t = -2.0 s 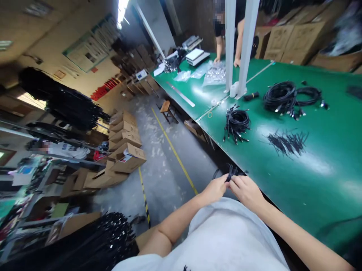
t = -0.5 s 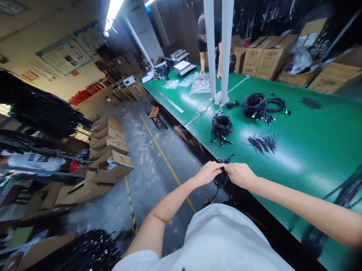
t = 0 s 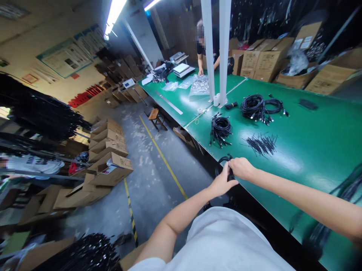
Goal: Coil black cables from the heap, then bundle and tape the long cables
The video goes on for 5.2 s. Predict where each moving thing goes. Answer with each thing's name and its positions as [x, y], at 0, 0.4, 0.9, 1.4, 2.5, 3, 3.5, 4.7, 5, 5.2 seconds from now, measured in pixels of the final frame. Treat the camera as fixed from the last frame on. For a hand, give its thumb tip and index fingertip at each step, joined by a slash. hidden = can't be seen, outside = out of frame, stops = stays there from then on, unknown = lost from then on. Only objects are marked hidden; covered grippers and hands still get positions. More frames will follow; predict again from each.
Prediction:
black cable: [225, 169] [229, 183] [222, 169] [234, 168] [236, 124] [221, 126] stops
black cable: hidden hidden hidden hidden hidden hidden hidden [297, 256] outside outside
left hand: [234, 179]/[231, 165] [226, 170]/[227, 170] [232, 173]/[231, 164] [241, 168]/[239, 173] [222, 125]/[226, 126] [217, 132]/[216, 128] [213, 133]/[214, 129] outside/[269, 265] [238, 244]/[235, 247] [213, 217]/[208, 219]
right hand: [233, 168]/[232, 168] [228, 170]/[228, 171] [232, 170]/[231, 170] [241, 170]/[240, 177] [243, 124]/[242, 126] [228, 128]/[228, 127] [268, 232]/[268, 238] outside unknown

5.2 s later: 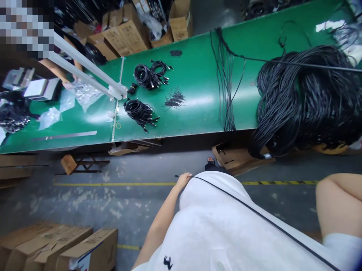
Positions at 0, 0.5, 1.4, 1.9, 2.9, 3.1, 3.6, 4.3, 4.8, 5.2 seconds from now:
black cable: [266, 218] [242, 139] [201, 150] [167, 162] [170, 167] [182, 168] [196, 171] [175, 164] [197, 174] [174, 170]
left hand: [193, 172]/[193, 176] [188, 171]/[188, 173] [196, 173]/[202, 173] [141, 167]/[148, 160] [151, 164]/[157, 159] [181, 160]/[186, 161] [192, 165]/[197, 172] [173, 159]/[178, 163] [198, 175]/[206, 178] [162, 166]/[166, 164]

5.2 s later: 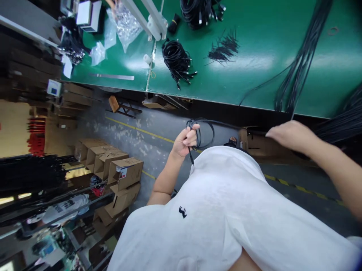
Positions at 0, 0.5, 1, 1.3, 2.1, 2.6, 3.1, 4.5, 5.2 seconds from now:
black cable: [199, 134] [183, 132] [214, 143] [204, 141] [223, 147] [191, 130] [226, 151] [220, 138] [205, 138]
left hand: [189, 126]/[194, 125] [171, 127]/[170, 117] [224, 149]/[225, 151] [196, 137]/[200, 144] [214, 143]/[219, 148] [202, 134]/[203, 130] [225, 161]/[228, 163] [212, 126]/[213, 135] [197, 136]/[199, 144]
right hand: [267, 134]/[267, 138] [256, 140]/[250, 138] [223, 144]/[228, 145] [268, 118]/[267, 120] [249, 126]/[248, 130] [238, 159]/[237, 158] [229, 146]/[222, 132] [223, 127]/[221, 124] [214, 137]/[214, 126]

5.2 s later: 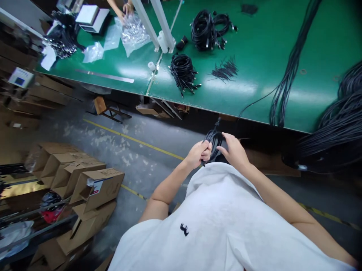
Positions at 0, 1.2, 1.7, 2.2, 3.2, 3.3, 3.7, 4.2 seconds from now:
black cable: [214, 143] [200, 109] [200, 97] [202, 90] [210, 100] [205, 102] [204, 112] hidden
black twist tie: hidden hidden hidden [230, 91] [210, 102] [207, 105] hidden hidden
left hand: [211, 140]/[210, 149] [196, 96]/[198, 107] [204, 85]/[206, 100] [203, 86]/[202, 100] [209, 97]/[209, 104] unknown
right hand: [220, 144]/[221, 133] [200, 111]/[200, 117] [200, 103]/[200, 110] [232, 91]/[232, 92] [209, 100]/[212, 104] [207, 104]/[208, 108] [204, 109]/[204, 111] [209, 113]/[213, 115]

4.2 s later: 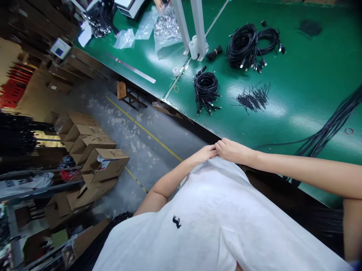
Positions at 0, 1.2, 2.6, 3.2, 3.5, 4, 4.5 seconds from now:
black cable: hidden [228, 140] [221, 134] [231, 129] [240, 132] [231, 94] [217, 91]
left hand: [221, 151]/[217, 154] [223, 136]/[222, 129] [222, 133]/[224, 132] [233, 132]/[231, 136] [233, 121]/[233, 128] [218, 78]/[225, 77] [209, 72]/[216, 69]
right hand: [219, 149]/[223, 151] [227, 130]/[228, 132] [220, 135]/[220, 140] [233, 139]/[234, 147] [246, 128]/[232, 133] [230, 120]/[227, 123] [224, 104]/[223, 100]

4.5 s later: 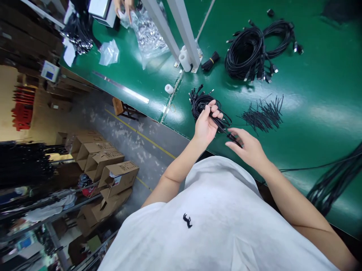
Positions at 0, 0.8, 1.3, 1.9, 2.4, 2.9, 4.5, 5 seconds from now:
black cable: [219, 120] [232, 128] [230, 128] [240, 115] [201, 112] [205, 109] stops
black cable: hidden hidden hidden hidden hidden hidden [249, 215] [204, 221]
left hand: [207, 104]/[216, 100] [221, 115]/[238, 112] [234, 122]/[237, 119] [248, 102]/[252, 111] [191, 110]/[189, 104] [184, 107]/[181, 97] [212, 218]/[215, 217] [189, 225]/[193, 222]
right hand: [230, 140]/[227, 132] [241, 146]/[242, 145] [241, 140]/[239, 140] [235, 143]/[239, 128] [207, 118]/[203, 118] [235, 167]/[230, 165] [248, 238]/[248, 223] [239, 244]/[242, 242]

